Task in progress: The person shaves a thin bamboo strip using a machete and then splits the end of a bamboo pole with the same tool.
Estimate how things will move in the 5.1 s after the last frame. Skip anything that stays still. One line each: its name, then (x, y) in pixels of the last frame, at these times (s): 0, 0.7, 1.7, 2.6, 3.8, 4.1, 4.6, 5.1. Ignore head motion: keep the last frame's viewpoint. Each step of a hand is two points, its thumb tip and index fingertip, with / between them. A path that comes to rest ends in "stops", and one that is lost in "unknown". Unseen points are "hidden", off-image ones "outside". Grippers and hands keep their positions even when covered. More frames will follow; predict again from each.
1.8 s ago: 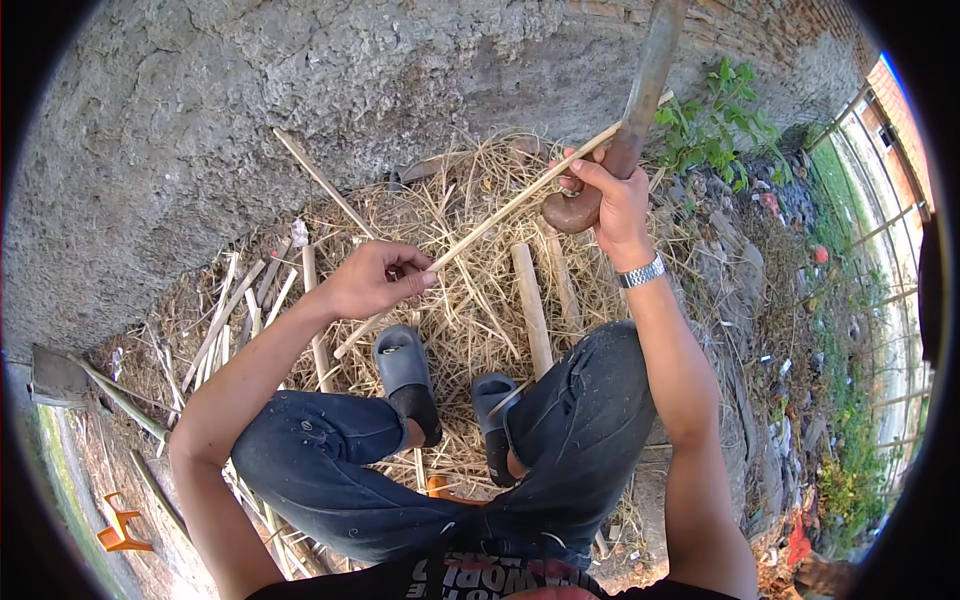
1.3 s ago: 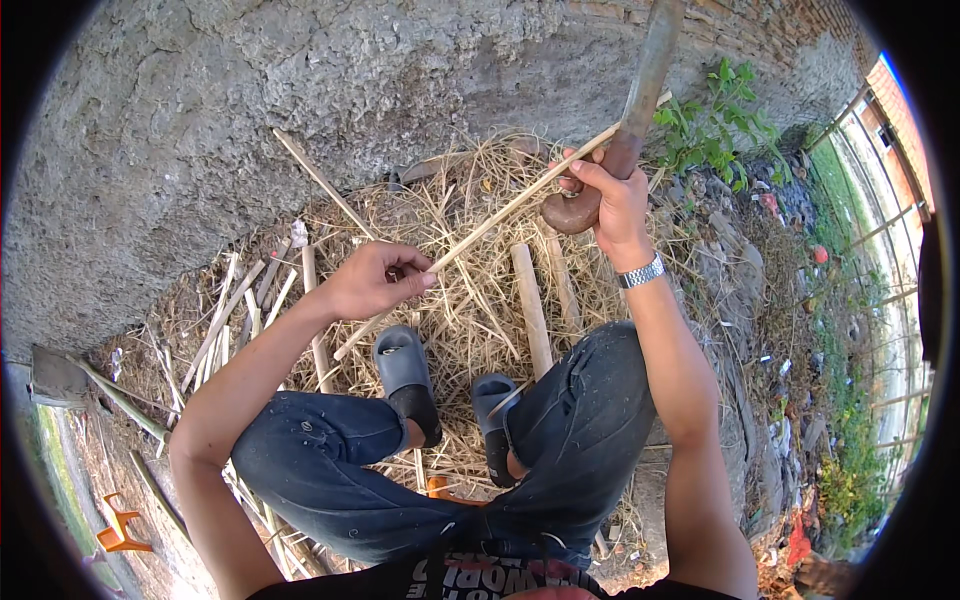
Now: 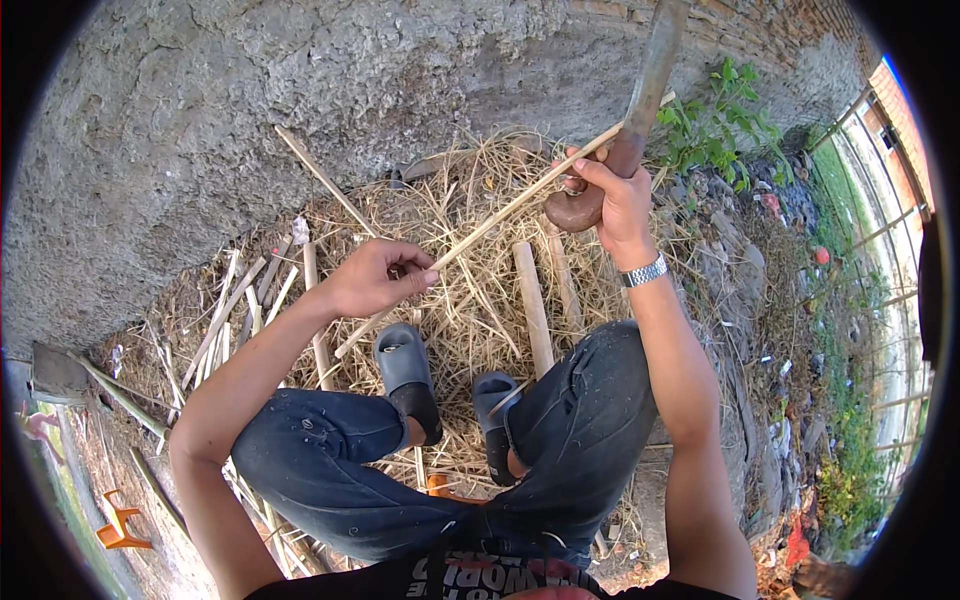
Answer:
machete with curved wooden handle: (643, 108) (643, 108) (611, 77) (535, 57) (776, 117) (909, 380) hidden (750, 481)
thin shaved bamboo strip: (501, 213) (500, 213) (459, 170) (452, 149) (527, 173) (669, 250) (801, 366) (487, 376)
left hand: (434, 275)/(432, 268) (434, 274)/(431, 269) (444, 211)/(440, 217) (429, 189)/(438, 175) (418, 216)/(411, 213) (416, 215)/(411, 203) (444, 420)/(476, 386) (497, 393)/(537, 389)
right hand: (582, 155)/(587, 148) (582, 155)/(586, 146) (541, 153)/(546, 151) (519, 175)/(535, 175) (669, 138)/(687, 151) (847, 305)/(858, 321) (848, 525)/(835, 547) (661, 460)/(670, 471)

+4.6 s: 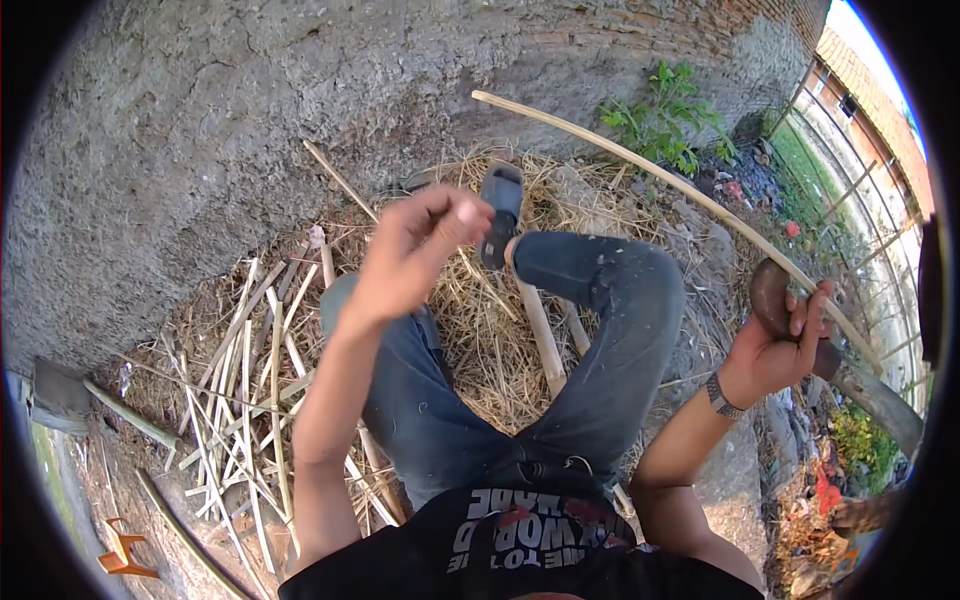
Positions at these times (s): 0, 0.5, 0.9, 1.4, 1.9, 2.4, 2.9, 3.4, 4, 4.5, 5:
machete with curved wooden handle: (858, 382) (708, 300) (665, 301) (750, 149) (446, 275) (437, 258) (429, 239) (439, 247) (421, 252) (408, 271) (518, 141)
thin shaved bamboo strip: (690, 190) (489, 220) (297, 159) (479, 192) (486, 287) (486, 294) (472, 291) (469, 293) (454, 287) (465, 290) (434, 279)
left hand: (471, 204)/(484, 207) (496, 213)/(518, 210) (224, 132)/(248, 81) (468, 189)/(496, 192) (483, 298)/(501, 312) (485, 312)/(501, 318) (470, 304)/(482, 312) (472, 325)/(484, 333) (444, 305)/(455, 324) (456, 318)/(465, 344) (432, 297)/(449, 297)
right hand: (819, 299)/(818, 320) (627, 295)/(640, 308) (598, 341)/(609, 347) (706, 276)/(672, 268) (535, 300)/(567, 284) (515, 277)/(541, 248) (500, 253)/(529, 239) (507, 229)/(532, 220) (493, 271)/(519, 263) (490, 263)/(516, 253) (540, 178)/(548, 202)

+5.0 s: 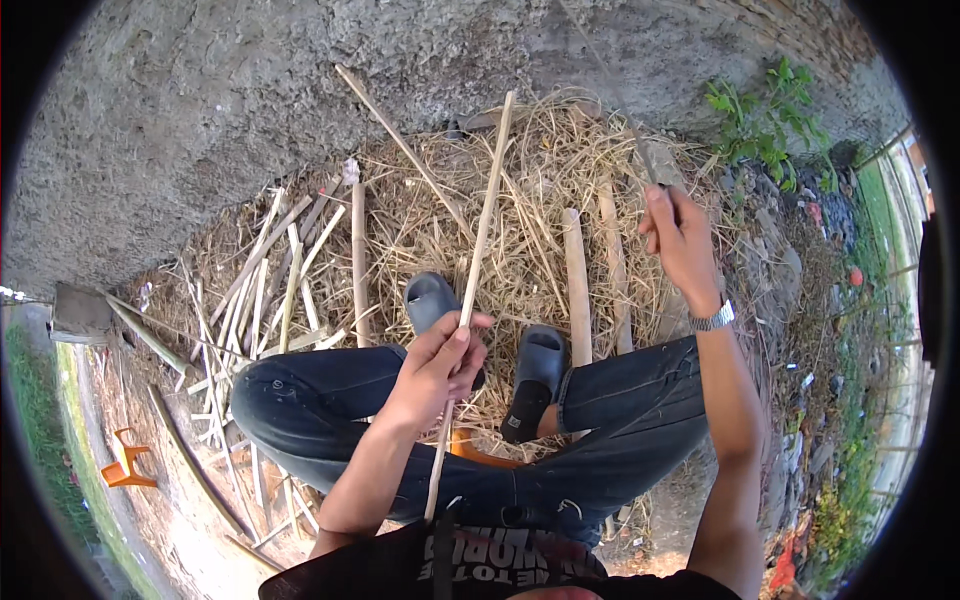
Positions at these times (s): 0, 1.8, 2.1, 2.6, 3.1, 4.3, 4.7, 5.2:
machete with curved wooden handle: (626, 120) (538, 150) (471, 252) (493, 192) (567, 153) (676, 125) (653, 112) (617, 115)
thin shaved bamboo strip: (470, 297) (481, 305) (493, 317) (486, 343) (498, 365) (624, 259) stops
thicker split bamboo stick: (410, 153) (410, 153) (410, 153) (410, 153) (410, 153) (410, 153) (414, 152) (350, 149)
left hand: (462, 325)/(485, 324) (475, 342)/(488, 316) (496, 358)/(505, 321) (482, 380)/(496, 351) (485, 395)/(498, 373) (564, 208)/(529, 199) (428, 158)/(395, 160) (312, 145)/(354, 148)
right hand: (646, 185)/(647, 214) (594, 241)/(602, 267) (556, 297)/(592, 281) (567, 261)/(600, 253) (615, 219)/(637, 223) (667, 182)/(676, 206) (659, 182)/(667, 203) (627, 191)/(639, 211)

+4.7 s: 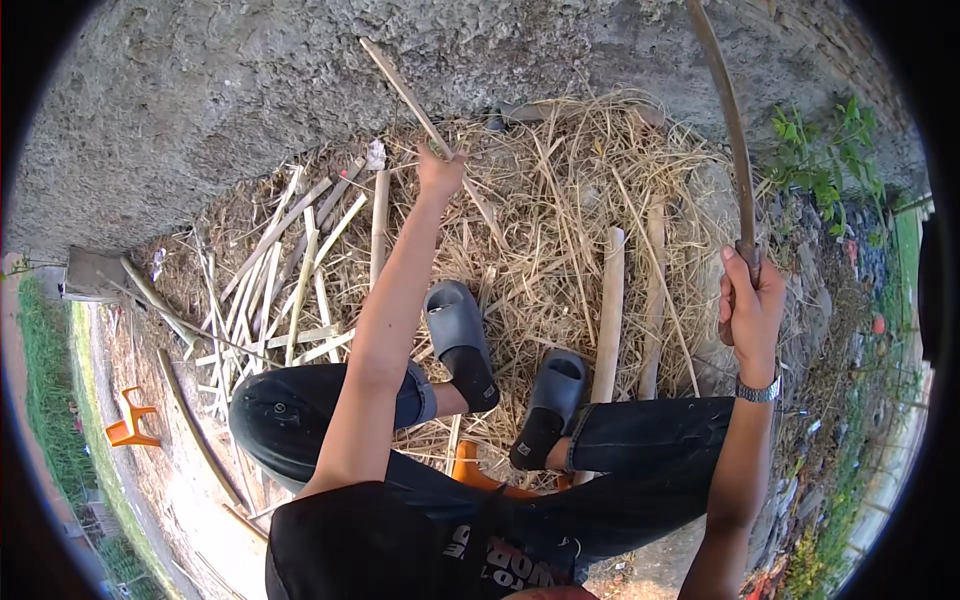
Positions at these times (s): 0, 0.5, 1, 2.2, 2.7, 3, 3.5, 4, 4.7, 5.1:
machete with curved wooden handle: (739, 157) (697, 153) (633, 250) (729, 367) (847, 406) (723, 345) (763, 385) (817, 408) (804, 386) (721, 359)
thicker split bamboo stick: (441, 145) (352, 159) (484, 358) (884, 412) (846, 331) (855, 360) (868, 382) (861, 381) (867, 399) (862, 379)
left hand: (458, 149)/(420, 147) (315, 140)/(366, 147) (348, 196)/(483, 227) (855, 256)/(821, 292) (830, 200)/(806, 233) (828, 227)/(808, 263) (856, 259)/(830, 291) (854, 269)/(825, 298) (857, 278)/(824, 308) (855, 263)/(824, 297)
right hand: (729, 247)/(731, 271) (692, 251)/(700, 276) (611, 321)/(638, 292) (705, 412)/(677, 425) (817, 417)/(789, 398) (705, 384)/(679, 398) (737, 420)/(707, 416) (797, 435)/(762, 426) (781, 417)/(747, 421) (710, 389)/(683, 404)

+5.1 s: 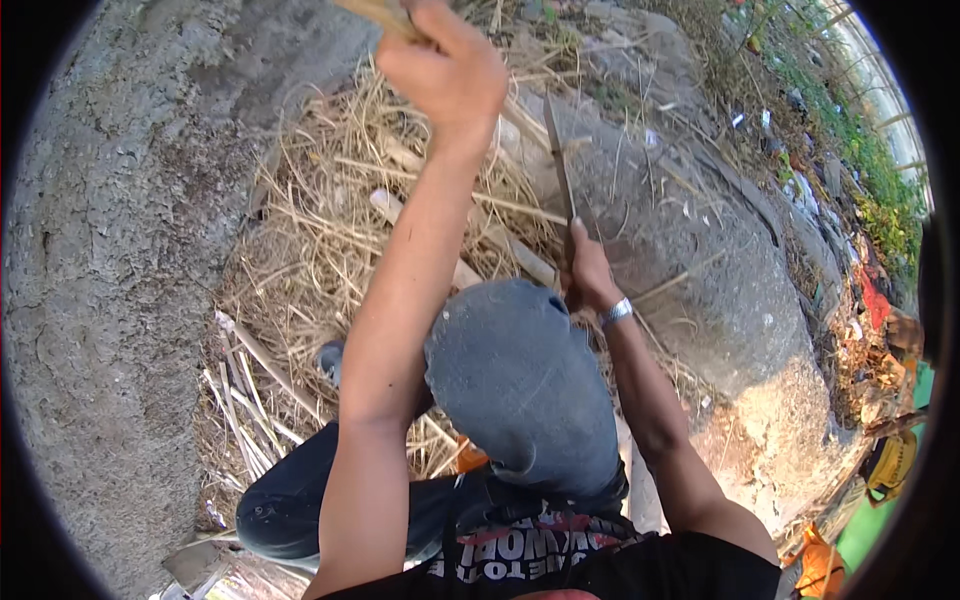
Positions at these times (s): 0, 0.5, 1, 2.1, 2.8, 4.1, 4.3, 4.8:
machete with curved wooden handle: (566, 180) (574, 185) (565, 186) (656, 109) (712, 113) (580, 182) (601, 141) (529, 162)
thicker split bamboo stick: (458, 67) (444, 87) (414, 101) (471, 88) (496, 202) (460, 73) (460, 51) (427, 48)
left hand: outside/(469, 45) (398, 14)/(445, 55) (359, 33)/(400, 67) (482, 38)/(484, 81) (428, 303)/(434, 307) (370, 29)/(444, 48) (376, 11)/(449, 34) (336, 22)/(413, 32)
right hand: (585, 214)/(575, 250) (584, 227)/(579, 258) (578, 240)/(574, 268) (570, 209)/(587, 211) (628, 91)/(641, 114) (592, 248)/(583, 283) (614, 220)/(598, 258) (549, 229)/(544, 267)

